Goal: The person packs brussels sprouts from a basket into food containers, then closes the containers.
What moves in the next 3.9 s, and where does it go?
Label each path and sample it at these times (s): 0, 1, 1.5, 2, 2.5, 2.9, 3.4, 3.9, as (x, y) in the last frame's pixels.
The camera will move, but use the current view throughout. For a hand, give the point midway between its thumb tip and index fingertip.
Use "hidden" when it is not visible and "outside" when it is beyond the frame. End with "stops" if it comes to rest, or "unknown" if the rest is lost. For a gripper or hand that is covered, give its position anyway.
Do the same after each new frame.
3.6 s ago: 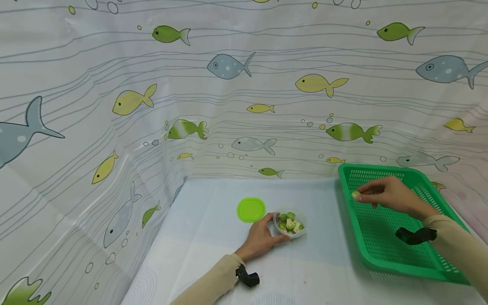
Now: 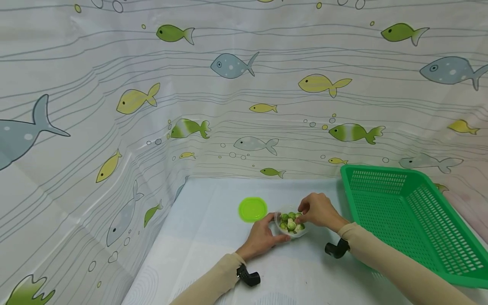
lime green container lid: (253, 209) (253, 209) (253, 209) (253, 210) (255, 210) (268, 202) (282, 189) (290, 189)
right hand: (293, 219) (283, 188) (255, 203) (256, 204) (263, 205) (275, 196) (291, 184) (300, 186)

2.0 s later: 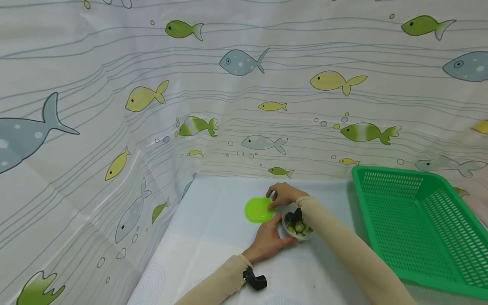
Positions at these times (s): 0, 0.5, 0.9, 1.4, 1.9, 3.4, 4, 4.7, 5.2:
lime green container lid: (260, 210) (263, 210) (275, 202) (291, 190) (299, 190) (302, 221) stops
left hand: (289, 230) (289, 231) (290, 230) (287, 229) (286, 229) (287, 221) stops
right hand: (263, 204) (271, 206) (283, 197) (299, 185) (309, 187) (311, 215) (310, 215) (306, 218) (305, 219)

